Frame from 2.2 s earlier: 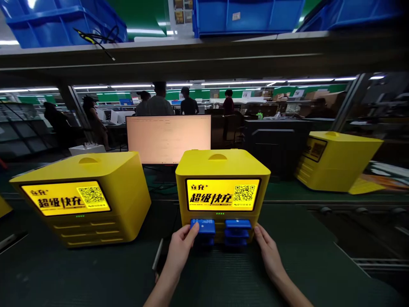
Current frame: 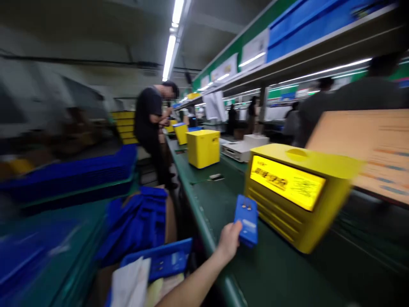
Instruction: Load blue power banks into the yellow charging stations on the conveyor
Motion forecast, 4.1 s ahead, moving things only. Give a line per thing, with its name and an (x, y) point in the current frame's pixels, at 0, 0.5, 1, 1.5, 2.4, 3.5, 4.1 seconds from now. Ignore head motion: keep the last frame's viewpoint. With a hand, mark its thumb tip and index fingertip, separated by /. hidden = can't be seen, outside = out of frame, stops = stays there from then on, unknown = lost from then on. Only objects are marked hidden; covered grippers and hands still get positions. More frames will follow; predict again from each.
blue power bank: (247, 220) (249, 208) (251, 199) (269, 193) stops
blue power bank: hidden hidden hidden (287, 229) (319, 228) (331, 215) (331, 215)
blue power bank: outside outside outside outside outside (249, 198) (255, 195)

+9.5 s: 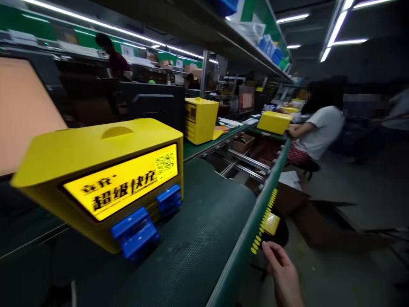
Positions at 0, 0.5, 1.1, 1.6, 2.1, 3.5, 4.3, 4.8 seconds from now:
right hand: (260, 242)/(259, 242) (263, 261)/(257, 255) unknown

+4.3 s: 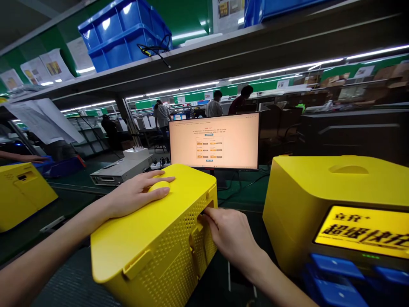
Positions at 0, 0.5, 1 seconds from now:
yellow charging station: (157, 235) (159, 216) (163, 204)
left hand: (168, 189)/(173, 179) (166, 169)/(146, 172) (216, 264)/(216, 241)
right hand: (207, 218)/(205, 222) (263, 235)/(251, 215) unknown

